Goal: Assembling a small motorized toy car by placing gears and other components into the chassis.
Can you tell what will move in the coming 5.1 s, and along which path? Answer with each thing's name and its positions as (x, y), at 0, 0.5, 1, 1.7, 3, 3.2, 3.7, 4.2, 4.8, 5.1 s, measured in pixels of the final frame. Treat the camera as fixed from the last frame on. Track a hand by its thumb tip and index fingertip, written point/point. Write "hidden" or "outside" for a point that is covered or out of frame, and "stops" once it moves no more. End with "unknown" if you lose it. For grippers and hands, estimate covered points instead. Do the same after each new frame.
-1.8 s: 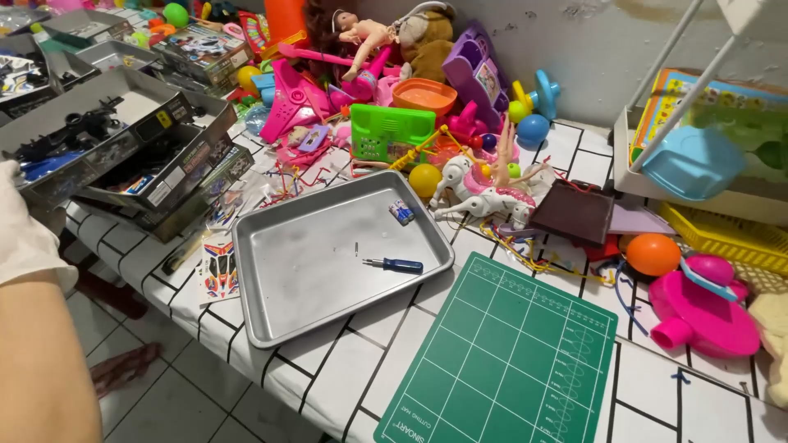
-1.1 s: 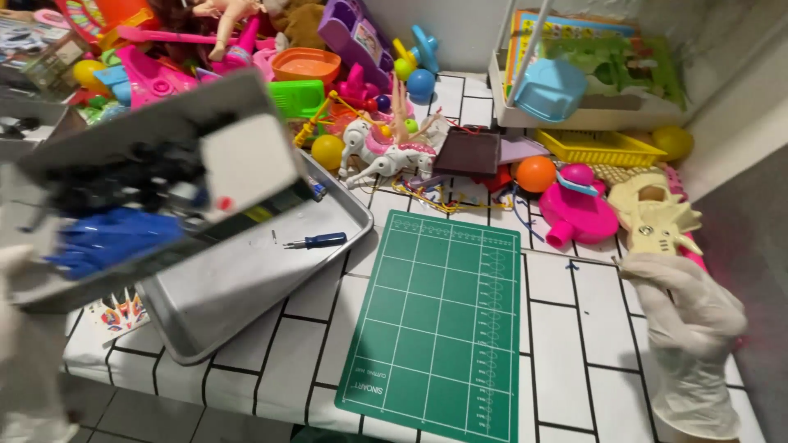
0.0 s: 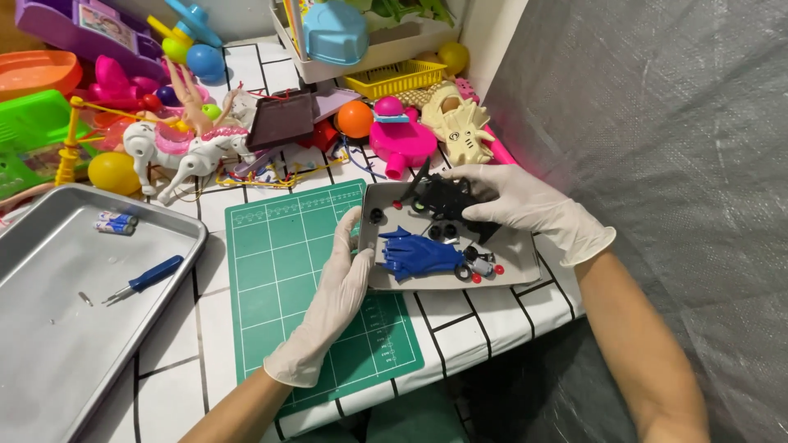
grey cardboard kit box: (449, 236) (441, 232) (446, 230) (444, 226) outside outside outside outside (332, 202) (386, 231)
black toy car chassis: (453, 201) (475, 207) (476, 229) (478, 227) outside (46, 286) (89, 305) stops
blue toy car body shell: (419, 253) (416, 251) (421, 251) (417, 243) outside outside (33, 354) stops
tiny white pinion gear: hidden hidden (368, 243) hidden hidden hidden hidden hidden (21, 349) (21, 349)
left hand: (371, 247)/(364, 203) (362, 243)/(350, 205) (362, 243)/(352, 202) (352, 241)/(347, 202) outside outside outside outside (259, 262)/(225, 208) (292, 284)/(291, 225)
right hand: (461, 216)/(437, 171) (482, 221)/(462, 183) (506, 212)/(513, 170) (510, 208)/(516, 172) (395, 188)/(383, 163) (398, 186)/(388, 160) (400, 185)/(392, 158) (401, 187)/(392, 158) (422, 190)/(420, 134) (484, 236)/(481, 177)

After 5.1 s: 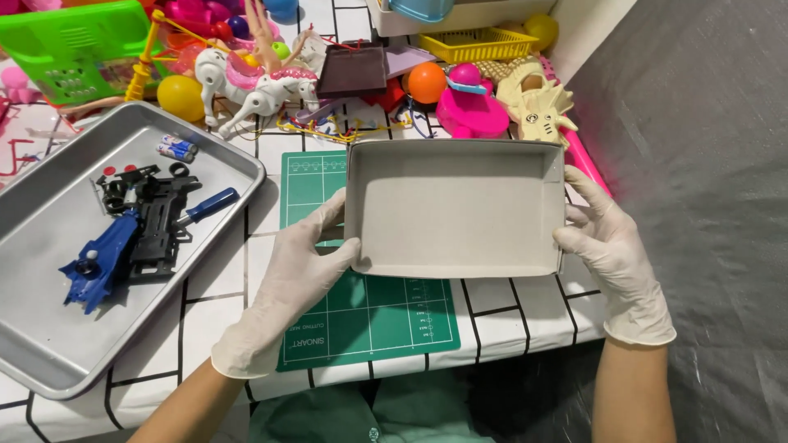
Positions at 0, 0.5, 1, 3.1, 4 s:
grey cardboard kit box: (454, 208) (452, 190) (534, 179) (596, 242) (596, 242)
blue toy car body shell: (101, 261) (101, 261) (101, 261) (101, 261) (76, 252)
left hand: (352, 244)/(358, 184) (337, 193)/(346, 161) (398, 143)/(404, 122) (258, 198)/(265, 176) (107, 264)/(74, 224)
right hand: (555, 232)/(561, 168) (559, 237)/(579, 163) (635, 253)/(671, 187) (612, 392)/(650, 402) (445, 151)/(436, 142)

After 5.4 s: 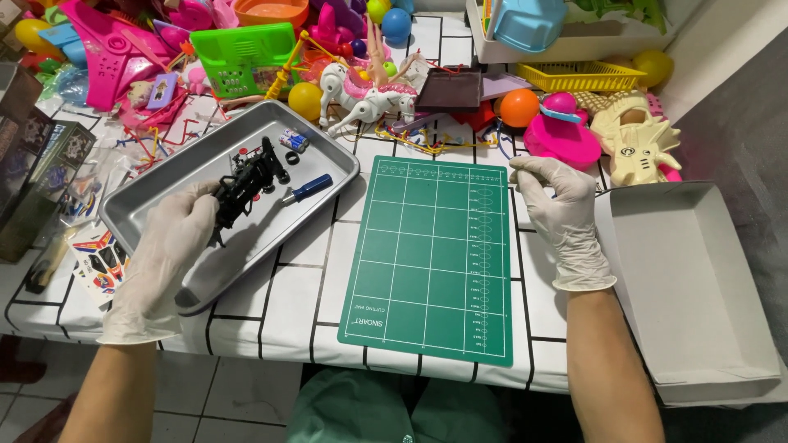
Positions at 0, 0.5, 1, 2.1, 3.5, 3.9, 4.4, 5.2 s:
black toy car chassis: (244, 187) (336, 200) (411, 243) (368, 243) (385, 246) stops
left hand: (204, 204)/(225, 193) (299, 216)/(321, 194) (383, 279)/(387, 228) (366, 276)/(374, 249) (345, 271)/(338, 246) (197, 203)/(194, 194) (201, 205)/(201, 211) (349, 204)/(354, 183)
right hand: (520, 170)/(513, 161) (510, 173)/(502, 164) (454, 219)/(447, 185) (464, 235)/(457, 200) (446, 231)/(451, 207) (463, 202)/(468, 185) (466, 196)/(469, 182) (442, 211)/(433, 191)

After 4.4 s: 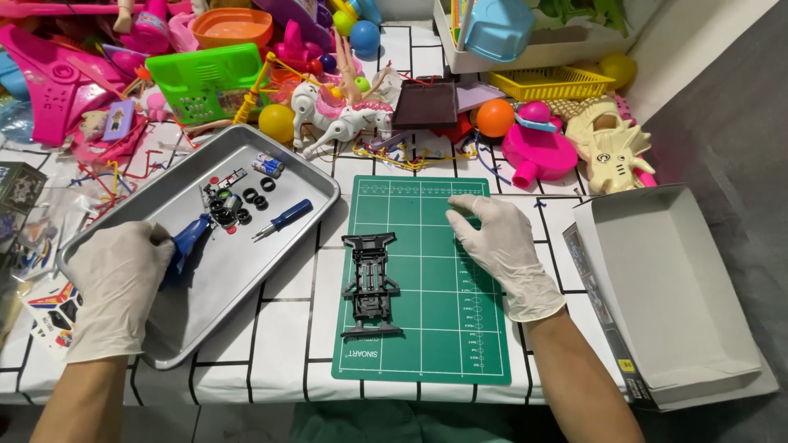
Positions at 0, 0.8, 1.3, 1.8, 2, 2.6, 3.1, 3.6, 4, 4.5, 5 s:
small silver motor with blue cap: (228, 201) (228, 201) (228, 201) (272, 198) (292, 197) (366, 193) (413, 208) (414, 215) (420, 222) (427, 231) (425, 229)
left hand: (170, 244)/(170, 250) (330, 236)/(333, 215) (422, 236)/(426, 204) (246, 200)/(244, 189) (243, 208)/(242, 196) (366, 195)/(374, 183) (414, 207)/(422, 187) (409, 214)/(420, 199) (420, 236)/(422, 200) (431, 246)/(424, 214) (430, 244)/(425, 216)
right hand: (448, 214)/(450, 198) (425, 234)/(415, 214) (419, 242)/(417, 227) (433, 232)/(430, 221) (434, 231)/(432, 221) (437, 231)/(436, 221) (429, 237)/(430, 224) (434, 239)/(442, 227) (437, 239)/(443, 227) (441, 235)/(435, 222) (441, 236)/(432, 221)

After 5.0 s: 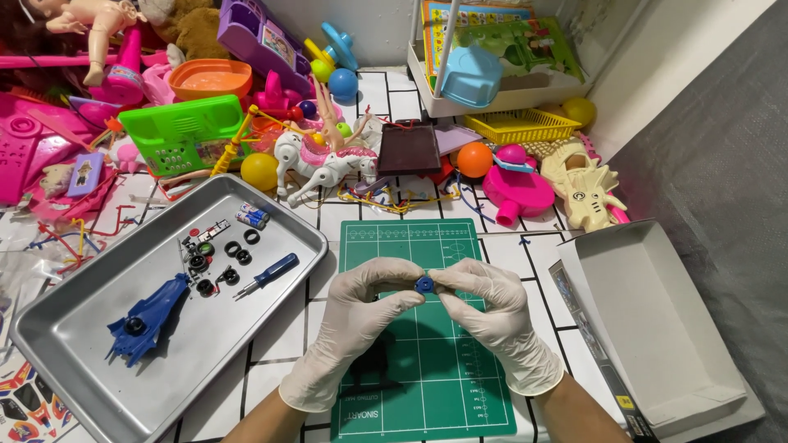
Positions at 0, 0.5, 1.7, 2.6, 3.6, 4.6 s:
small silver motor with blue cap: (424, 284) (425, 285) (417, 278) (418, 287) (422, 293) (429, 302)
tiny white pinion gear: hidden hidden (440, 285) (436, 286) (434, 293) (443, 301)
left hand: (428, 298)/(422, 270) (427, 295)/(423, 272) (428, 291)/(421, 263) (432, 298)/(428, 271) (432, 302)/(430, 273) (423, 294)/(434, 282)
right hand: (438, 288)/(430, 275) (439, 290)/(432, 278) (431, 290)/(440, 275) (429, 291)/(437, 279) (425, 299)/(433, 283) (450, 308)/(450, 298)

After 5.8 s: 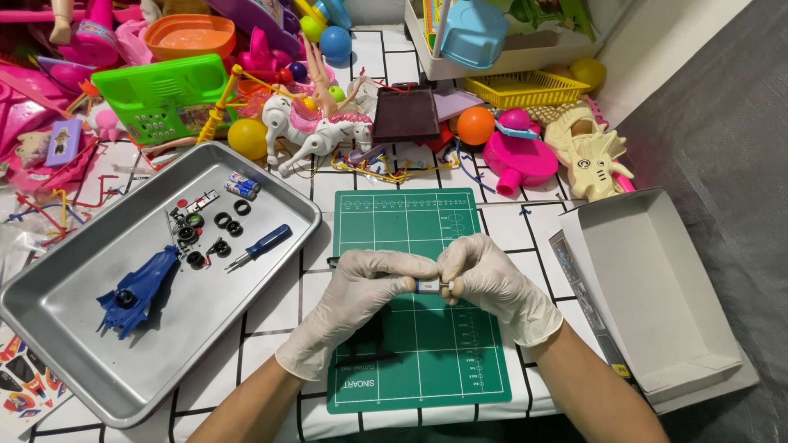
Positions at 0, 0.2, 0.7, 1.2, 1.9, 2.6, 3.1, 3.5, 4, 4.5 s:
small silver motor with blue cap: (427, 285) (427, 285) (425, 283) (423, 281) (423, 280) (421, 273) (412, 254) (419, 259) (417, 267) hidden
tiny white pinion gear: (445, 285) (444, 285) (441, 283) (440, 281) (439, 280) (434, 265) (430, 254) hidden hidden hidden
left hand: (424, 281)/(435, 266) (423, 282)/(432, 266) (423, 282)/(431, 267) (423, 280)/(429, 265) (425, 277)/(428, 263) (421, 271)/(427, 259) (409, 248)/(413, 235) (421, 264)/(423, 237) (432, 291)/(429, 236) (435, 271)/(433, 236)
right hand: (449, 293)/(450, 282) (446, 291)/(447, 282) (444, 287)/(444, 282) (444, 285)/(444, 281) (441, 280)/(441, 277) (432, 272)/(431, 268) (429, 253)/(427, 265) (430, 247)/(427, 257) (425, 245)/(427, 247) (406, 268)/(406, 252)

